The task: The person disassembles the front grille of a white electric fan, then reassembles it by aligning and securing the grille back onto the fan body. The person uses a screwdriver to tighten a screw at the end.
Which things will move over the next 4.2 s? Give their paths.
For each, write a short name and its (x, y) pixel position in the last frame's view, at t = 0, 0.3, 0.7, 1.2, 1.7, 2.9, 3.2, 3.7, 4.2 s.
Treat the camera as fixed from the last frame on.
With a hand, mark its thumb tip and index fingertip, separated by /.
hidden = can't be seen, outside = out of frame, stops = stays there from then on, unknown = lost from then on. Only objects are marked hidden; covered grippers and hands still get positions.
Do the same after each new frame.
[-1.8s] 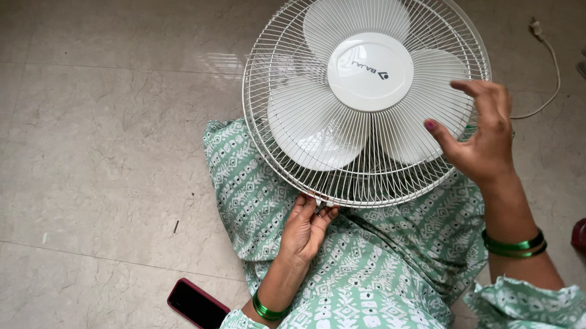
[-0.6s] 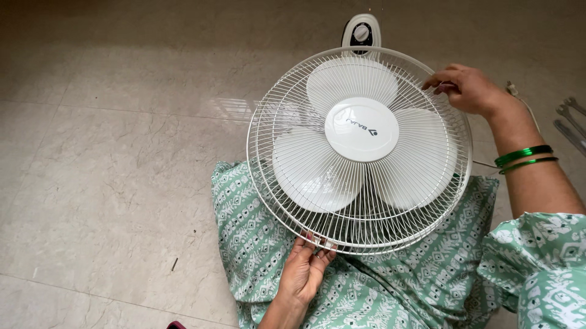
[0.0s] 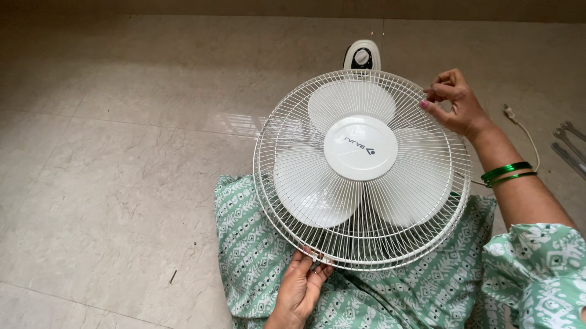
white plastic grille rim ring: (362, 169) (365, 169) (364, 168) (368, 165) (346, 183) (298, 198) (295, 200) (309, 205) (335, 179)
thin metal screw: (173, 277) (173, 277) (173, 277) (173, 277) (173, 277) hidden hidden hidden (150, 291)
left hand: (312, 256)/(312, 245) (305, 251)/(312, 249) (304, 251)/(311, 249) (305, 255)/(311, 248) (296, 260)/(302, 258) (311, 237)/(315, 240) (315, 239)/(320, 243) stops
right hand: (422, 106)/(428, 99) (426, 100)/(431, 96) (446, 87)/(450, 75) (493, 177)/(484, 171) (315, 293)/(311, 283) (177, 275)/(169, 275) (172, 273)/(164, 273) (196, 236)/(196, 238) (153, 280)/(155, 276)

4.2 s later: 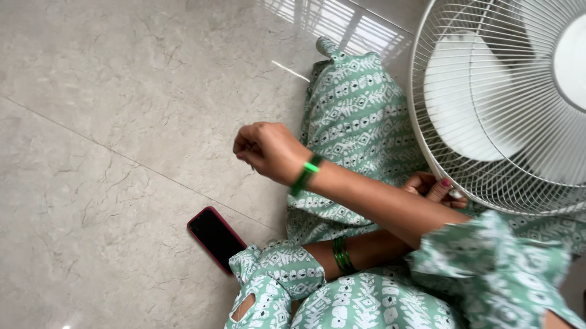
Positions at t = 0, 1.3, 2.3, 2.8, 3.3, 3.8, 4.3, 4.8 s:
white plastic grille rim ring: (504, 101) (533, 96) (561, 110) (499, 131) (530, 141) (532, 133) stops
thin metal screw: (253, 168) hidden hidden (519, 272) (463, 202) hidden hidden hidden
left hand: (438, 168)/(436, 167) (440, 182)/(432, 182) (445, 181)/(443, 177) (437, 180)/(434, 172) stops
right hand: (244, 157)/(245, 152) (434, 193)/(431, 184) (491, 249)/(483, 232) (529, 286)/(524, 274) (464, 209)/(467, 201) (451, 201)/(448, 194) (448, 198)/(441, 188) (451, 196)/(444, 191)

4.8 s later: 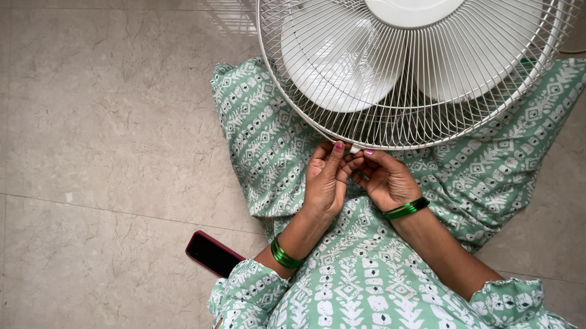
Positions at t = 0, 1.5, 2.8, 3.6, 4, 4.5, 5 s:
left hand: (338, 146)/(340, 143) (343, 145)/(343, 146) (344, 147)/(343, 142) (347, 145)/(346, 139) (348, 145)/(345, 139) (349, 148)/(348, 141) (350, 151)/(352, 146)

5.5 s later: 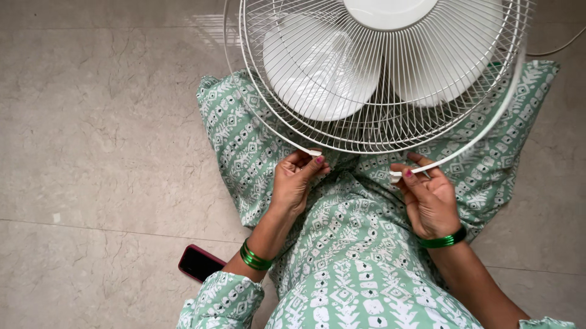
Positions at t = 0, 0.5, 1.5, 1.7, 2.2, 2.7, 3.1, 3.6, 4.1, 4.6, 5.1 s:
white wire front fan grille: (387, 38) (387, 38) (387, 38) (387, 38) (387, 38) (387, 38) (387, 38) outside outside (61, 70) (108, 159)
white plastic grille rim ring: (375, 71) (392, 42) (387, 40) (385, 41) (383, 52) (376, 65) (371, 37) stops
left hand: (319, 158)/(319, 153) (317, 156)/(316, 152) (319, 159)/(319, 153) (319, 161)/(319, 154) (341, 180)/(344, 173) (346, 197)/(347, 190) (273, 133)/(269, 130) (223, 12)/(243, 9) outside outside (104, 132)/(103, 131)
right hand: (410, 171)/(410, 154) (423, 165)/(424, 150) (423, 167)/(422, 151) (423, 170)/(422, 153) (391, 181)/(385, 172) (400, 170)/(390, 171) (488, 142)/(476, 154) (534, 7)/(516, 45) outside/(521, 33) outside (575, 83)/(555, 90)

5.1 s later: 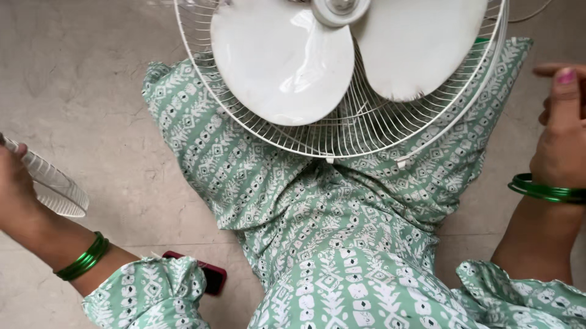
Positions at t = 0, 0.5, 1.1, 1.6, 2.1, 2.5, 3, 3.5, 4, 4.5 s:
white wire front fan grille: (48, 181) (76, 114) (62, 112) (89, 104) stops
white plastic grille rim ring: (348, 69) (348, 69) (348, 69) outside outside outside outside outside outside outside
left hand: (33, 149)/(31, 147) (140, 116)/(131, 109) (162, 102)/(138, 84) outside (194, 12)/(213, 17) outside outside outside outside outside
right hand: (558, 84)/(537, 88) (403, 215)/(416, 210) (440, 184)/(430, 181) outside/(523, 4) outside outside outside outside outside outside

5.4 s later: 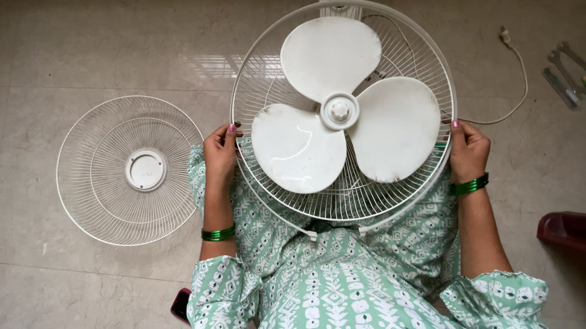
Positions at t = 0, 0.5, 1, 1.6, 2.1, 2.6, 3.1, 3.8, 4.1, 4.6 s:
white plastic grille rim ring: (343, 116) (353, 124) (372, 144) (372, 152) (372, 149) (367, 149) (368, 150) (368, 164) (359, 165) (366, 159)
thin metal screw: hidden hidden hidden hidden hidden hidden hidden hidden (401, 279) (336, 271)
left hand: (233, 124)/(240, 124) (256, 161)/(257, 169) (310, 214)/(310, 216) (343, 239)/(346, 236) (344, 237)/(348, 235) (339, 237)/(344, 234) (338, 237)/(342, 237) (340, 240)/(347, 234) (334, 238)/(342, 235) (342, 236)/(351, 231)
right hand: (454, 121)/(447, 120) (449, 155)/(442, 159) (440, 197)/(442, 206) (409, 224)/(414, 225) (385, 230)/(386, 233) (380, 234)/(382, 236) (404, 239)/(395, 237) (400, 273)/(394, 262) (411, 281)/(405, 274) (338, 283)/(327, 277)

